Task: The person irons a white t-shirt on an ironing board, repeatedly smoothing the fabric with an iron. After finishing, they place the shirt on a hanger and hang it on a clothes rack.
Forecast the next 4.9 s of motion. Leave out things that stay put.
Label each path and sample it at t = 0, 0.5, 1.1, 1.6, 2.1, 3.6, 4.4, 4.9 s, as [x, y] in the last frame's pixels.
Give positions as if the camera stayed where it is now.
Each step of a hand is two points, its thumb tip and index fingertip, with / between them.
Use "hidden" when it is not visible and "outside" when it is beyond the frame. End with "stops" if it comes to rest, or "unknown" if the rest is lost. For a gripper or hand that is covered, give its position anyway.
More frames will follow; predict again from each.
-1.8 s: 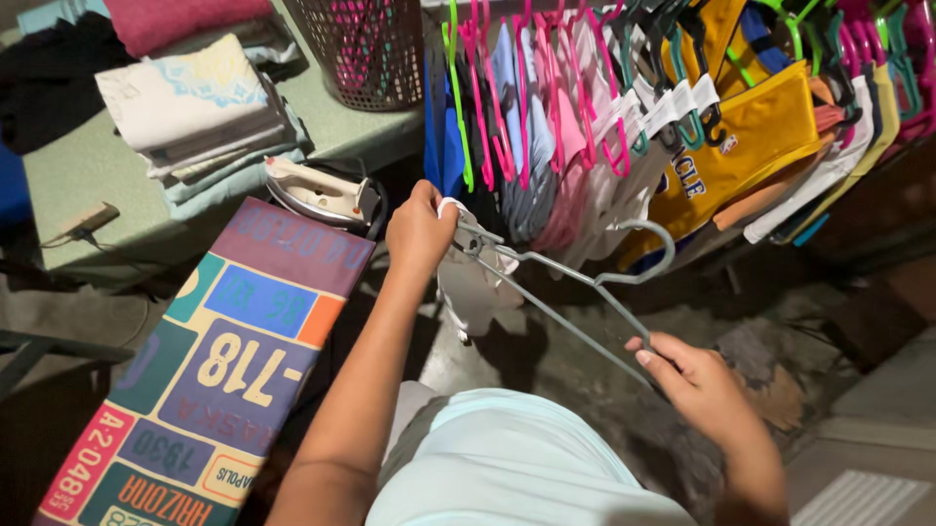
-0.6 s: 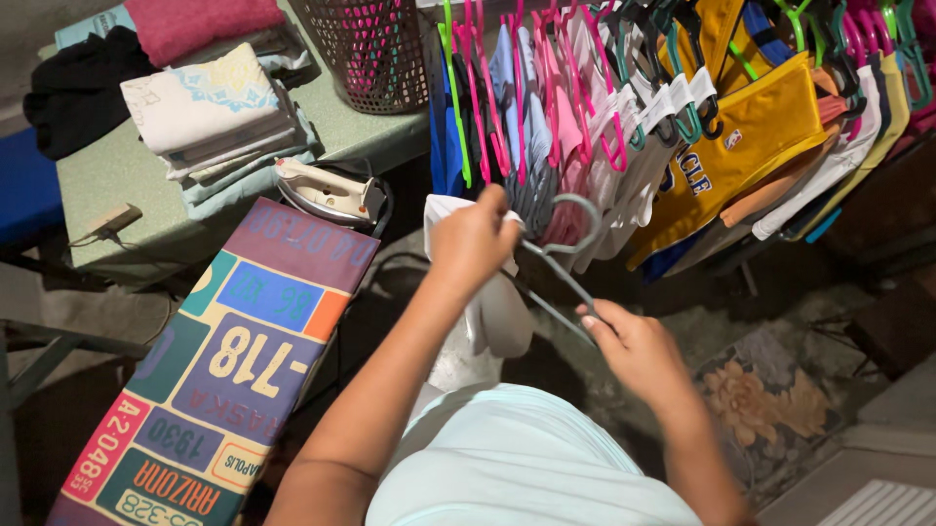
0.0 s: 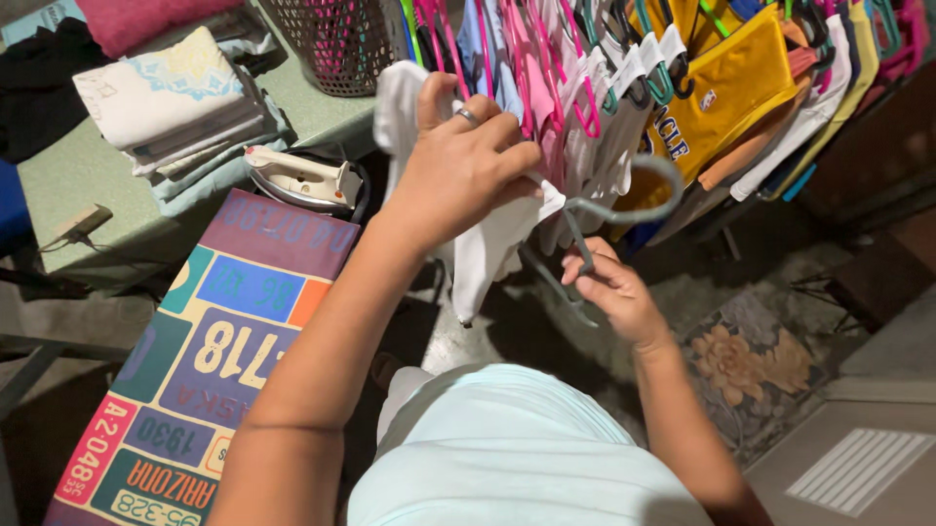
white t-shirt: [475, 241] [487, 260] [494, 263] [526, 269] [522, 258] [812, 274] [720, 167] [637, 170]
grey plastic hanger: [570, 226] [555, 210] [540, 204] [527, 193] [549, 183] [929, 212] [774, 48] [683, 12]
left hand: [531, 192]/[525, 160] [479, 154]/[455, 137] [481, 190]/[465, 182] [485, 209]/[467, 201] [503, 202]/[485, 186] [814, 168]/[833, 150] [615, 145]/[601, 144] [620, 156]/[608, 146]
right hand: [578, 285]/[571, 286] [574, 297]/[562, 279] [615, 269]/[611, 258] [594, 227]/[611, 208] [607, 221]/[613, 211] [900, 262]/[875, 261] [738, 105]/[719, 94] [648, 59]/[637, 56]

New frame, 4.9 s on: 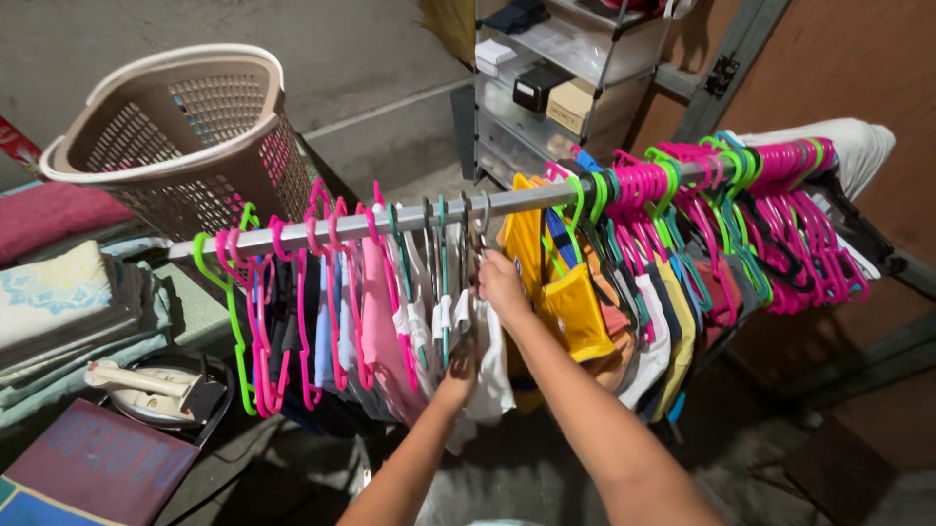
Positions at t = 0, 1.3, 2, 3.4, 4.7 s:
grey plastic hanger: [484, 241] [462, 262] [462, 262] hidden hidden
yellow and blue basketball jersey: [563, 292] [542, 310] [542, 324] [337, 464] outside
lime green plastic hanger: [566, 237] [558, 217] [553, 227] [252, 486] outside
left hand: [478, 345]/[472, 329] [469, 434]/[477, 433] [483, 438]/[489, 431] outside outside
right hand: [483, 261]/[475, 256] [566, 233]/[558, 223] [562, 251]/[557, 247] [324, 481]/[307, 448] outside

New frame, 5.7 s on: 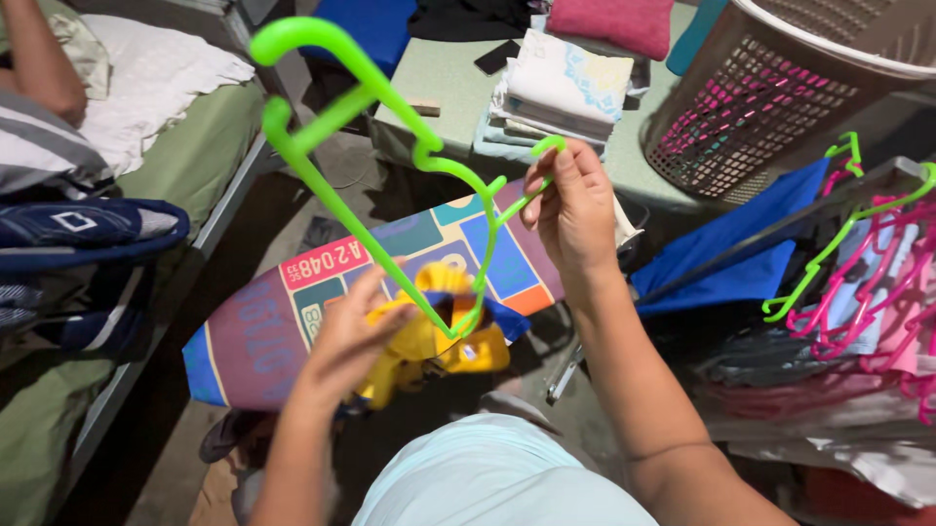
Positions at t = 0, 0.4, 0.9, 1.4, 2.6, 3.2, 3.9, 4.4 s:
yellow and blue basketball jersey: [431, 333] [466, 336] [530, 239] [516, 236] [395, 136] [410, 234] [394, 214] [401, 26]
lime green plastic hanger: [431, 205] [474, 179] [518, 57] [625, 45] [607, 9] stops
left hand: [406, 310]/[406, 273] [453, 268]/[463, 278] [543, 170]/[534, 165] [503, 200]/[488, 192] [193, 114]/[200, 119] [297, 257]/[283, 251] [354, 272]/[354, 277] [169, 41]/[162, 9]
right hand: [569, 155]/[551, 160] [576, 160]/[557, 157] [580, 172]/[570, 166] [617, 93]/[601, 96] unknown

